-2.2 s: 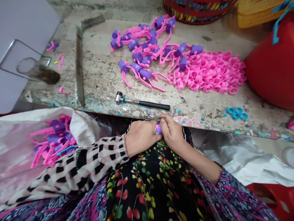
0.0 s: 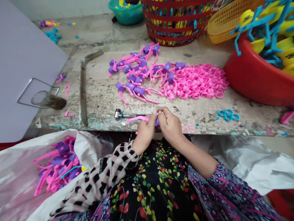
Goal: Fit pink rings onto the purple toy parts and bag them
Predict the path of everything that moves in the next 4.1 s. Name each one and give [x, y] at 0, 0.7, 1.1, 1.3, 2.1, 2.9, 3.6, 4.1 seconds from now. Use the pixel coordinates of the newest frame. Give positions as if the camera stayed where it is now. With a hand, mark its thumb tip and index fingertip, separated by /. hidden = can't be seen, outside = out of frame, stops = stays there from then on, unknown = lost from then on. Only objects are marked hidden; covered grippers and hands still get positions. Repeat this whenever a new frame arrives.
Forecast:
purple toy part with pink legs and ring: [155, 122] [155, 128] [157, 118] [157, 115] [151, 125] [154, 119] [150, 123] [151, 124]
left hand: [155, 111]/[157, 122] [155, 118]/[154, 127] [151, 108]/[154, 117] [150, 106]/[151, 112] [156, 124]/[153, 119] [150, 110]/[152, 118] [147, 110]/[152, 120] [148, 111]/[153, 122]
right hand: [160, 112]/[156, 112] [160, 123]/[152, 117] [164, 112]/[158, 109] [164, 109]/[158, 107] [156, 115]/[154, 119] [161, 108]/[154, 110] [158, 130]/[157, 119] [154, 132]/[156, 121]

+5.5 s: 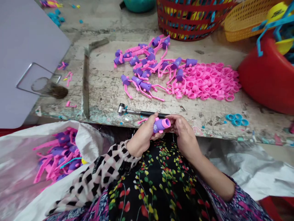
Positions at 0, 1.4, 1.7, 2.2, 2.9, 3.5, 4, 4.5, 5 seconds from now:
purple toy part with pink legs and ring: [160, 125] [130, 127] [125, 125] [124, 126] [127, 124] stops
small metal hammer with black handle: [142, 113] [142, 113] [142, 113] [142, 113] [141, 113] [160, 111] [154, 115] [161, 103] [154, 109]
left hand: [160, 113]/[160, 125] [129, 132]/[133, 131] [124, 128]/[130, 130] stops
right hand: [176, 118]/[166, 118] [131, 129]/[129, 123] [126, 126]/[124, 120] [127, 126]/[124, 121] [145, 115]/[147, 112] [163, 124]/[162, 118] [158, 120]/[159, 117] [162, 116]/[162, 109] [156, 120]/[154, 113]

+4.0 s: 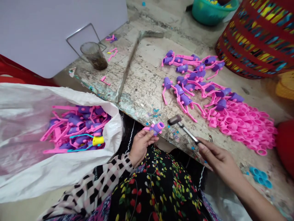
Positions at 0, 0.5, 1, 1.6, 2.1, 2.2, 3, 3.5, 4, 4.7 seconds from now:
small metal hammer with black handle: [191, 135] [209, 130] [196, 130] [186, 132] [196, 129] [178, 136] [188, 140] [192, 128] [201, 128] [208, 127]
right hand: [199, 144]/[193, 138] [209, 145]/[203, 134] [196, 143]/[191, 133] [191, 143]/[186, 133] [192, 143]/[187, 132] [185, 146]/[181, 136] [196, 150]/[191, 141] [195, 140]/[190, 131] [199, 141]/[194, 131] [208, 142]/[201, 131]

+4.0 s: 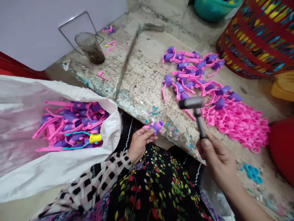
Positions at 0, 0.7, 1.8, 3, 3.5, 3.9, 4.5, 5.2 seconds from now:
purple toy part with pink legs and ring: [157, 127] [157, 128] [157, 127] [161, 136] [172, 154] [173, 155] [175, 156] [178, 153]
small metal hammer with black handle: [201, 126] [208, 126] [200, 129] [180, 125] stops
left hand: [155, 129]/[154, 132] [155, 129]/[154, 132] [155, 129]/[154, 132] [158, 137]/[158, 140] [168, 156]/[166, 157] [169, 157]/[167, 158] [172, 158]/[167, 163] [172, 166]/[167, 137]
right hand: [199, 139]/[194, 129] [209, 141]/[201, 129] [200, 148]/[201, 131] [167, 142]/[169, 128] [173, 163]/[171, 148] [174, 164]/[173, 150] [174, 165]/[174, 150] [180, 157]/[176, 145]

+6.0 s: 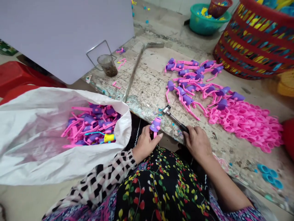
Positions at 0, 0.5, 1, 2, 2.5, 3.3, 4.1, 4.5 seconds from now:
purple toy part with pink legs and ring: [156, 126] [158, 127] [159, 127] [160, 128] [161, 128] [166, 119] [164, 118] [164, 117]
small metal hammer with black handle: [178, 123] [183, 127] [191, 127] [184, 133] [191, 130] [190, 141] [193, 138] hidden
left hand: [160, 134]/[154, 127] [160, 133]/[153, 123] [165, 133]/[156, 122] [164, 133]/[156, 120] [164, 133]/[156, 119] [164, 119]/[164, 110] [161, 117]/[161, 111] [161, 117]/[160, 111]
right hand: [185, 132]/[187, 127] [191, 140]/[187, 133] [198, 140]/[194, 130] [196, 145]/[191, 134] [197, 144]/[194, 136] [197, 157]/[193, 145] [191, 152]/[189, 139] unknown

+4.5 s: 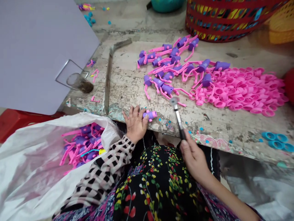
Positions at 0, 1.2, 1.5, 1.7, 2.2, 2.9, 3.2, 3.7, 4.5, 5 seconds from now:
purple toy part with pink legs and ring: [149, 115] [133, 113] [138, 128] [143, 133] [154, 150] [70, 138] hidden hidden hidden hidden
small metal hammer with black handle: hidden [172, 127] [173, 120] stops
left hand: [145, 117]/[145, 110] [124, 114]/[134, 111] [136, 122]/[148, 128] [139, 125]/[152, 132] [145, 143]/[165, 142] [54, 139]/[70, 132] [73, 151]/[72, 146] [97, 143]/[100, 137] [155, 146]/[156, 142] [150, 154]/[151, 147]

